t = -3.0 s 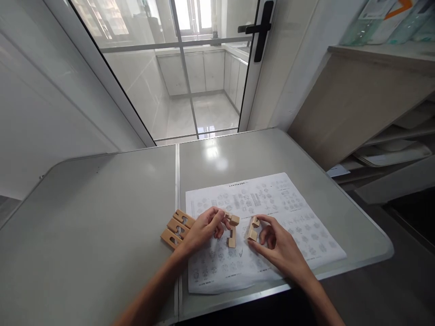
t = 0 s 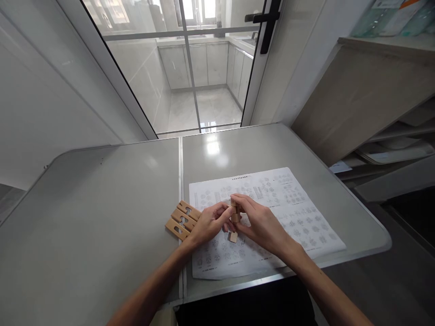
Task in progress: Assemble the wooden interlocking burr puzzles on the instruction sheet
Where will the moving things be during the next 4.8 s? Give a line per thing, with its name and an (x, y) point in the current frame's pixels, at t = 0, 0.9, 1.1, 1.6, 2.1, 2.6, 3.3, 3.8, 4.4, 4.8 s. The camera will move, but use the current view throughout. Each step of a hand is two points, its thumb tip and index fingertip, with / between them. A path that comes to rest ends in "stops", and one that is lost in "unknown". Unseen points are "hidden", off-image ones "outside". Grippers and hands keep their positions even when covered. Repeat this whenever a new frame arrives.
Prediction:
notched light wooden block: (234, 210) (233, 206) (236, 206) (228, 205) (227, 212) (231, 223) (236, 230) (236, 235) (240, 232) (241, 233)
notched light wooden block: (235, 211) (231, 205) (229, 205) (221, 201) (224, 202) (232, 211) (236, 216) (236, 223) (239, 221) (240, 223)
notched light wooden block: (233, 235) (233, 235) (233, 235) (233, 235) (235, 233) (249, 229) (244, 227) stops
left hand: (236, 209)/(233, 219) (230, 202)/(232, 213) (227, 201)/(231, 213) (218, 194)/(224, 208) (220, 195)/(218, 211) (228, 204)/(226, 218) (235, 211)/(236, 210) (237, 219)/(237, 216) (251, 246)/(246, 213) (247, 241)/(247, 216)
right hand: (235, 218)/(228, 203) (233, 212)/(224, 191) (234, 216)/(228, 190) (239, 226)/(237, 206) (238, 244)/(234, 222) (260, 234)/(242, 219) (249, 229)/(241, 216) (241, 230)/(235, 220) (248, 225)/(236, 220) (244, 231)/(233, 225)

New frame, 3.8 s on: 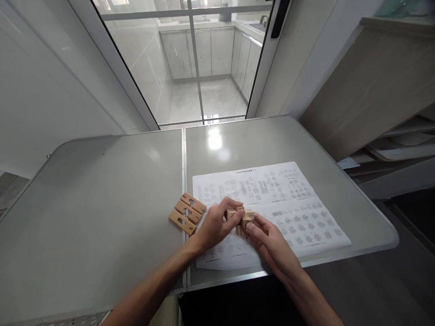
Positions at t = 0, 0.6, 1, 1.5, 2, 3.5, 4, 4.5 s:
notched light wooden block: (241, 227) (245, 224) (246, 225) (245, 228) (248, 230) (294, 172) stops
notched light wooden block: (241, 216) (245, 213) (246, 215) (246, 216) (246, 225) (294, 170) stops
notched light wooden block: (248, 221) (249, 220) (250, 223) (248, 219) (253, 228) (297, 172) stops
left hand: (241, 212)/(240, 209) (254, 239)/(250, 205) (251, 233)/(252, 209) (257, 252)/(254, 211) (257, 254)/(259, 215) (248, 229)/(252, 225) (207, 216)/(184, 196) (206, 212)/(184, 195)
right hand: (245, 222)/(239, 212) (253, 217)/(240, 213) (250, 223)/(237, 217) (252, 222)/(247, 223) (257, 219)/(266, 243) (298, 170)/(297, 190) (267, 227)/(274, 245) (268, 230)/(272, 244)

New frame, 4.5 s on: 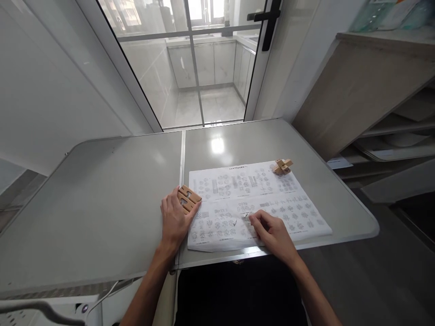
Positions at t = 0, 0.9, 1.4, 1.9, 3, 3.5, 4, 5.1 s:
flat slotted wooden piece: (178, 207) (210, 204) (226, 205) (221, 204) (222, 195) (225, 198) (227, 204) (233, 215)
flat slotted wooden piece: (184, 201) (217, 201) (232, 201) (226, 200) stops
flat slotted wooden piece: (190, 195) (224, 198) (240, 202) (239, 201) (236, 206) (236, 208) (237, 208) (229, 212)
left hand: (198, 202)/(179, 187) (227, 211)/(219, 186) (242, 219)/(241, 189) (228, 224)/(226, 188) (222, 213)/(221, 181) (222, 218)/(226, 183) (224, 226)/(231, 188) (229, 240)/(237, 198)
right hand: (250, 216)/(254, 230) (250, 214)/(257, 230) (250, 213)/(254, 228) (244, 208)/(247, 215) (236, 205)/(236, 219) (239, 208)/(238, 221) (240, 206)/(238, 220) (236, 207)/(239, 224)

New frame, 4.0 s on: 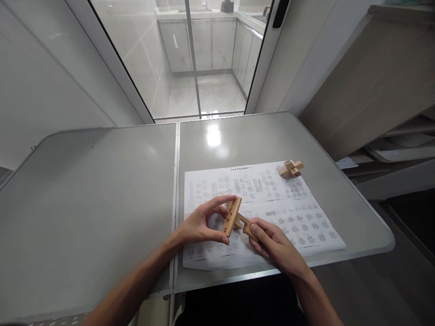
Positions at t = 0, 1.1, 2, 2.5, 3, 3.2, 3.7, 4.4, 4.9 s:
flat slotted wooden piece: (232, 217) (238, 232) (235, 234) (234, 233) (257, 224) (259, 223) (260, 219) (250, 212) (237, 212)
flat slotted wooden piece: (234, 216) (234, 216) (234, 216) (234, 216) (234, 217) (232, 217) (228, 215) (233, 201) (233, 207)
flat slotted wooden piece: (244, 224) (235, 229) (229, 228) (228, 226) (255, 217) (256, 216) (259, 214) (250, 208) (236, 205)
left hand: (230, 248)/(236, 197) (236, 265)/(243, 210) (231, 267)/(241, 211) (232, 270)/(242, 210) (220, 218)/(242, 214) (221, 218)/(241, 214) (224, 220)/(222, 211) (220, 202)/(228, 202) (220, 206)/(227, 204)
right hand: (250, 224)/(245, 236) (244, 226)/(246, 242) (240, 224)/(238, 241) (240, 224)/(239, 242) (264, 217)/(260, 234) (265, 217)/(263, 233) (266, 215)/(266, 233) (253, 212)/(255, 227) (240, 212)/(244, 222)

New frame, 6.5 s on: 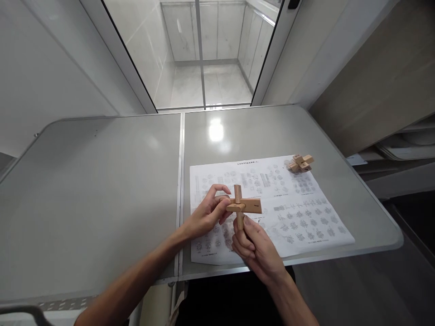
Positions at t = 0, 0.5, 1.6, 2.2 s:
flat slotted wooden piece: (237, 207) (278, 188) (306, 182) (306, 181)
flat slotted wooden piece: (245, 206) (282, 191) (309, 182) (309, 179)
flat slotted wooden piece: (239, 206) (278, 191) (305, 182) (306, 182)
right hand: (242, 216)/(239, 234) (282, 196)/(277, 214) (309, 186)/(305, 202) (297, 192)/(303, 215)

